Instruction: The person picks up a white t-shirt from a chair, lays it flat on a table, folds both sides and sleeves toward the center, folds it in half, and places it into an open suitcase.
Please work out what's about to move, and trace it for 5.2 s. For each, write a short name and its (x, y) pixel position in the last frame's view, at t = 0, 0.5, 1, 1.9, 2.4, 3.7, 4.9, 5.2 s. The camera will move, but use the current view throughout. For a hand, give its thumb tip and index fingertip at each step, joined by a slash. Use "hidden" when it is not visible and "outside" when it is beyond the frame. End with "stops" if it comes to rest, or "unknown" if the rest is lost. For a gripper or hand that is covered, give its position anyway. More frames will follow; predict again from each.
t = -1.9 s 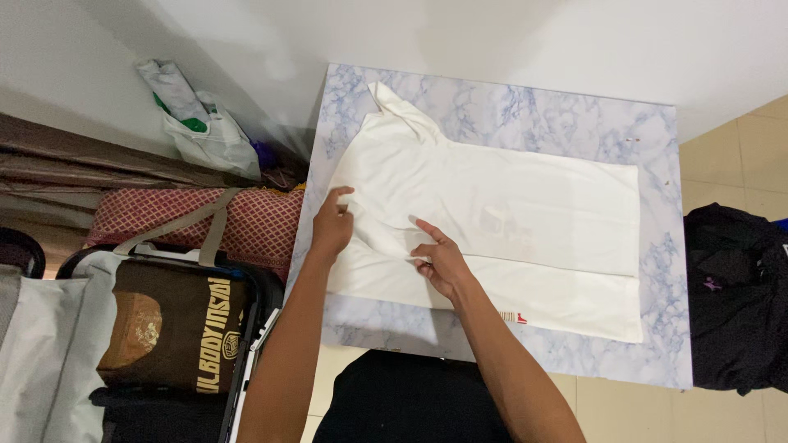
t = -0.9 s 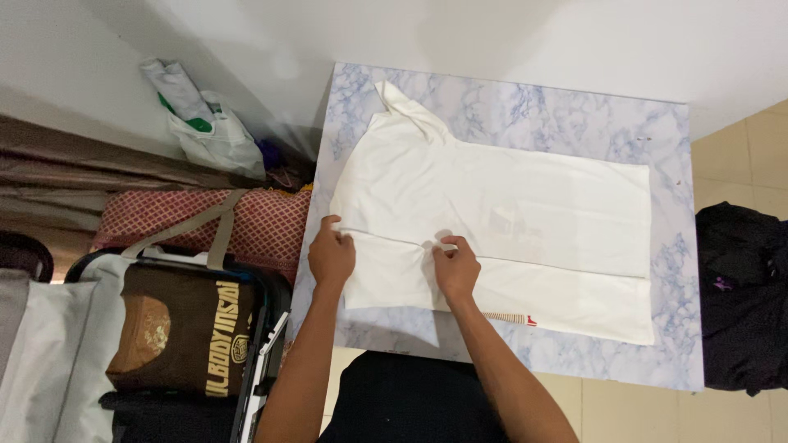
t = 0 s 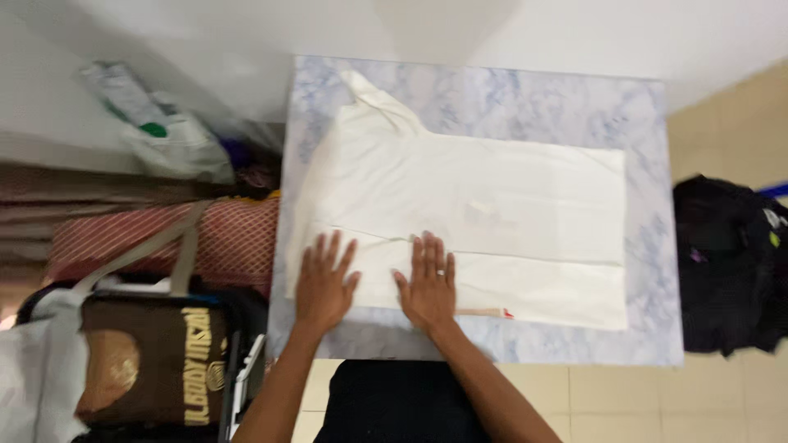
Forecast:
white t-shirt: (462, 221) (462, 221) (462, 221) (476, 229) (479, 222) (471, 267) stops
left hand: (360, 273)/(354, 240) (371, 281)/(364, 243) (401, 303)/(391, 266) (388, 101)/(392, 87) (394, 110)/(388, 90) (375, 293)/(368, 291) (364, 243)/(343, 207) (385, 239)/(365, 206)
right hand: (396, 270)/(419, 235) (570, 274)/(605, 256) (595, 285)/(615, 265) (594, 177)/(600, 170) (622, 172)/(623, 164) (614, 253)/(617, 243) (556, 238)/(584, 211) (576, 246)/(601, 221)

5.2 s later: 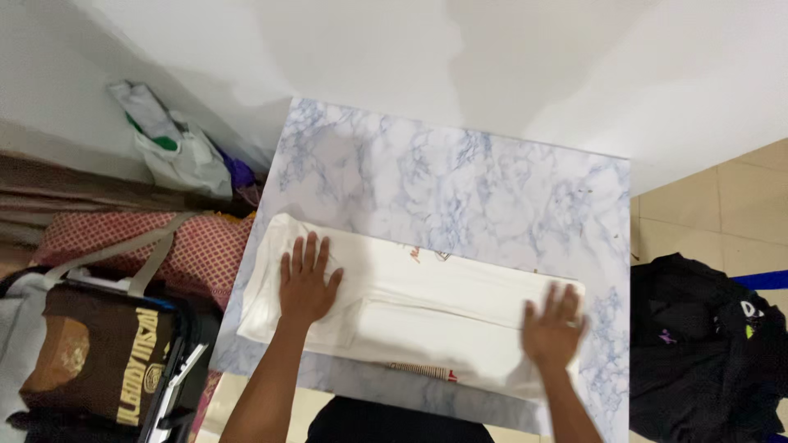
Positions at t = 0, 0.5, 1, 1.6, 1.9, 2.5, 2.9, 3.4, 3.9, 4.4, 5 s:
white t-shirt: (412, 310) (416, 304) (398, 307) (399, 301) (397, 300) (404, 303) stops
left hand: (339, 270)/(324, 236) (274, 310)/(263, 289) (257, 296)/(249, 271) (260, 319)/(274, 296) (280, 246)/(284, 246) (281, 242)/(279, 216) (275, 233)/(263, 223) (273, 222)/(258, 213) (285, 238)/(282, 230) (314, 263)/(310, 232) (319, 261)/(312, 224)
right hand: (528, 303)/(556, 282) (375, 314)/(380, 294) (311, 321)/(312, 312) (332, 301)/(332, 298) (346, 270)/(344, 255) (351, 257)/(363, 239) (347, 262)/(359, 236) (345, 253)/(362, 248) (345, 246)/(354, 248) (318, 256)/(336, 229) (506, 288)/(527, 266)

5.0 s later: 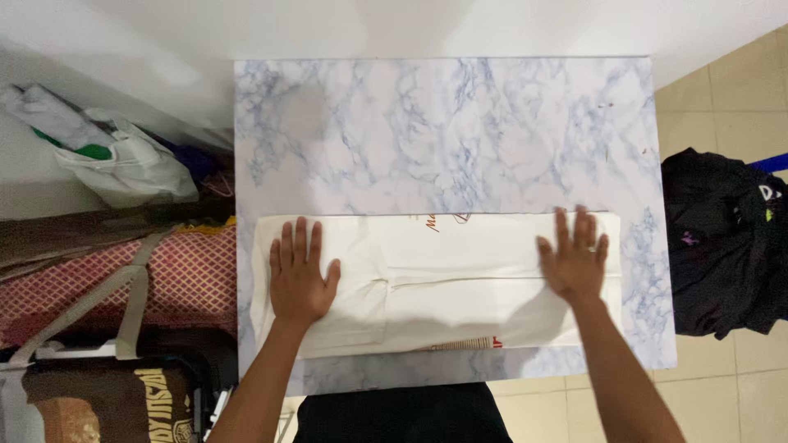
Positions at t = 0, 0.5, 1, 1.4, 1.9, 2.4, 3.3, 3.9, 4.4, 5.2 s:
white t-shirt: (437, 282) (437, 282) (437, 282) (443, 276) (447, 246) (447, 204) (441, 182) stops
left hand: (337, 260)/(317, 222) (343, 262)/(324, 225) (341, 260)/(323, 221) (339, 260)/(319, 221) (339, 231)/(320, 190) (338, 193)/(316, 152) (337, 180)/(315, 139) stops
right hand: (543, 238)/(561, 209) (502, 232)/(534, 208) (565, 238)/(592, 212) (563, 229)/(589, 201) (567, 201)/(592, 172) (555, 154)/(580, 127) (559, 141)/(585, 111) (491, 142)/(521, 115) (445, 158)/(457, 130) (571, 132)/(603, 109)

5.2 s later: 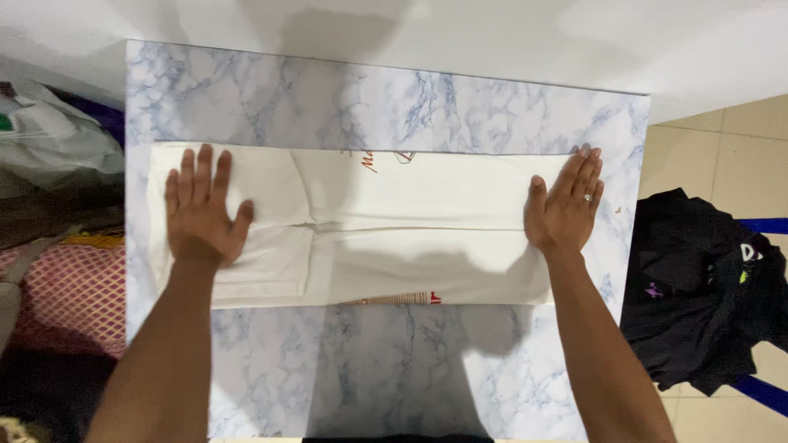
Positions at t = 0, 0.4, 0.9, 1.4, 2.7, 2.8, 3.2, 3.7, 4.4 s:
right hand: (536, 180)/(583, 155) (377, 203)/(419, 165) (455, 223)/(489, 185) (535, 224)/(576, 196) (541, 182)/(570, 153) (543, 180)/(572, 151) (514, 184)/(560, 152) (343, 195)/(359, 151) (537, 164)/(606, 132)

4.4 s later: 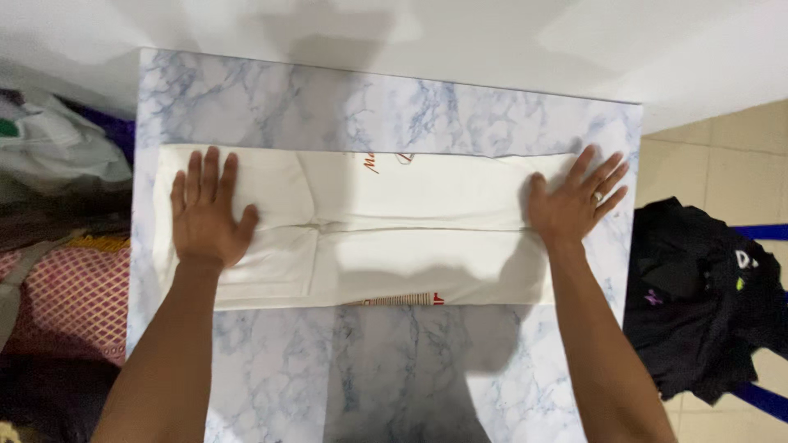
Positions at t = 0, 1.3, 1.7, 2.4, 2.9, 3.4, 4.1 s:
left hand: (253, 210)/(230, 155) (242, 202)/(217, 148) (217, 201)/(210, 187) (341, 304)/(331, 258) (186, 277)/(164, 276) (169, 302)/(150, 264) (238, 290)/(213, 242)
right hand: (533, 176)/(597, 146) (526, 250)/(584, 225) (528, 265)/(581, 247) (538, 270)/(583, 251) (383, 283)/(392, 267) (292, 265)/(307, 256) (284, 265)/(321, 224)

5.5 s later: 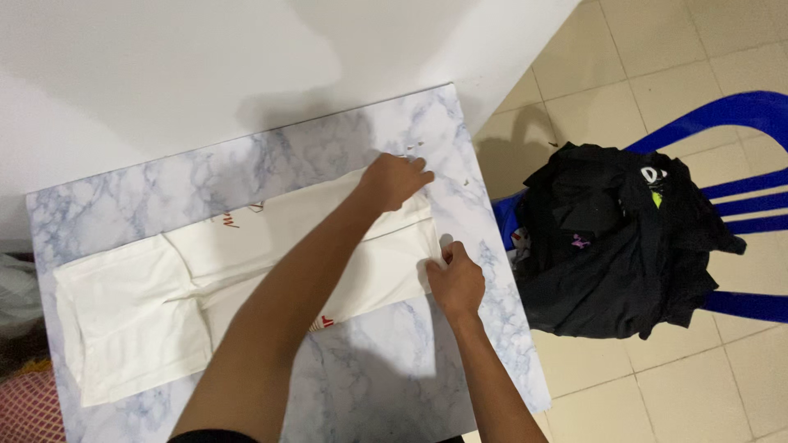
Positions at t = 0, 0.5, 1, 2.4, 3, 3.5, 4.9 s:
white t-shirt: (252, 278) (264, 289) (242, 292) (198, 296) (167, 296) (167, 296) (243, 353)
left hand: (396, 200)/(421, 179) (407, 191)/(425, 188) (384, 196)/(391, 195) (249, 261)/(267, 231) (199, 258)/(190, 208) (235, 268)/(212, 225) (261, 282)/(251, 269)
right hand: (429, 265)/(445, 257) (439, 276)/(449, 264) (387, 276)/(399, 266) (261, 331)/(248, 287) (231, 323)/(224, 282) (267, 235)/(292, 196) (364, 265)/(365, 246)

